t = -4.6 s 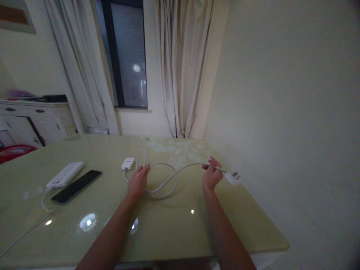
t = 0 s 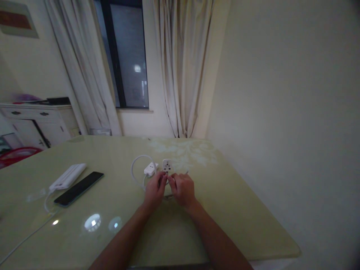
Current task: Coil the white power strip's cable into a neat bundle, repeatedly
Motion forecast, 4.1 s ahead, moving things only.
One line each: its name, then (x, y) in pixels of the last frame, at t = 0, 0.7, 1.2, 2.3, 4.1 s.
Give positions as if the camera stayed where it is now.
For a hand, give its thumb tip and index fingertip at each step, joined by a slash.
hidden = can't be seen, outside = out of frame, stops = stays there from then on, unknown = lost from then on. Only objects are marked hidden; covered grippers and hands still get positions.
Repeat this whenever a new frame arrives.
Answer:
white power strip with cable: (151, 170) (153, 168) (154, 167) (132, 166) (142, 165)
left hand: (166, 175)/(166, 176) (145, 167)/(141, 160) (153, 178)/(149, 175) (135, 167)/(130, 167) (142, 172)/(141, 171)
right hand: (169, 176)/(171, 180) (195, 161)/(190, 167) (200, 161)/(202, 167) (211, 159)/(228, 156) (171, 184)/(167, 175)

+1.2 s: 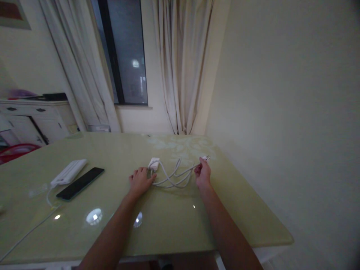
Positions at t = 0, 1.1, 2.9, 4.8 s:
white power strip with cable: (154, 164) (133, 162) (142, 161) hidden
left hand: (153, 174)/(149, 171) (135, 163)/(130, 163) (142, 169)/(141, 168) unknown
right hand: (200, 157)/(202, 163) (210, 155)/(227, 152) (171, 179)/(167, 171) unknown

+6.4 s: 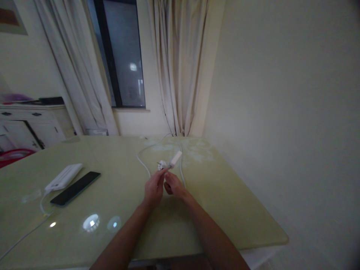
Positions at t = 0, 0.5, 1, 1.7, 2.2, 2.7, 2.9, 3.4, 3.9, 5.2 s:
white power strip with cable: (176, 159) (173, 163) (176, 167) (173, 170) (169, 171) (162, 171) (157, 172) (163, 175) (162, 176) (123, 171)
left hand: (164, 177)/(168, 170) (164, 172)/(167, 179) (166, 173)/(163, 170) (171, 183)/(171, 169) (173, 193)/(174, 170) (163, 173)/(160, 164) (151, 166)/(148, 159) (155, 168)/(163, 167) (161, 171)/(169, 172) (143, 166)/(146, 176)

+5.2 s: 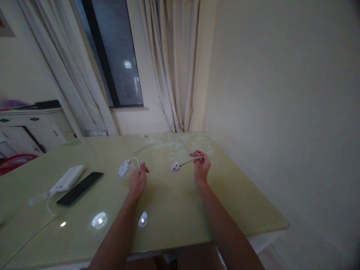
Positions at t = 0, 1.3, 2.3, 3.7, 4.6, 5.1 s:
white power strip with cable: (124, 169) (143, 164) stops
left hand: (144, 163)/(148, 173) (125, 165)/(129, 165) (163, 167)/(164, 164) (135, 162)/(140, 165) (154, 163)/(157, 166) (160, 169)/(163, 182)
right hand: (195, 153)/(195, 152) (177, 166)/(178, 169) (166, 170)/(167, 172) (158, 184)/(153, 174) (156, 184)/(159, 184) (168, 175)/(159, 166)

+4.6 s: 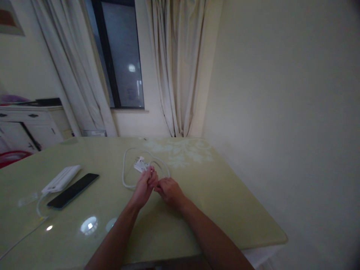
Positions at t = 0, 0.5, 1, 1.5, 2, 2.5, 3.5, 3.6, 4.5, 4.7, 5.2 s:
white power strip with cable: (141, 166) (141, 167) (142, 167) (142, 167) (143, 168) (144, 168) (147, 170) (147, 170) (149, 174) stops
left hand: (153, 168)/(155, 170) (158, 174)/(160, 188) (169, 180)/(167, 173) (164, 174)/(165, 179) (159, 171)/(162, 175) (166, 176)/(168, 177) (159, 173)/(164, 176) (158, 172)/(163, 177) (171, 180)/(171, 176) (169, 177)/(172, 177) (153, 173)/(160, 170)
right hand: (153, 189)/(155, 189) (166, 181)/(157, 171) (177, 166)/(175, 171) (177, 166)/(177, 170) (179, 163)/(177, 173) (190, 162)/(185, 171) (189, 163)/(183, 171) (189, 163)/(183, 171) (179, 162)/(176, 173) (173, 166)/(172, 173) (172, 169)/(173, 177)

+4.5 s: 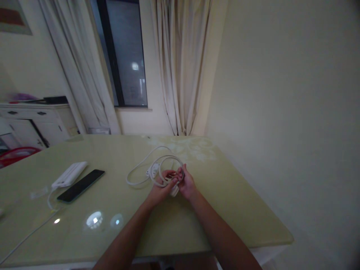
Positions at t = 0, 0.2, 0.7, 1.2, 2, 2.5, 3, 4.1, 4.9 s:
white power strip with cable: (153, 171) (153, 171) (154, 171) (153, 172) (153, 176) (153, 178) (150, 177) (148, 180) (148, 181)
left hand: (176, 178)/(175, 174) (173, 175)/(176, 175) (158, 170)/(164, 167) (167, 171)/(173, 170) (174, 187)/(180, 175) (176, 191)/(182, 177) (169, 175)/(170, 180) (180, 186)/(177, 169) (178, 185)/(181, 174)
right hand: (183, 160)/(180, 171) (177, 164)/(176, 171) (176, 167)/(177, 175) (186, 164)/(184, 170) unknown

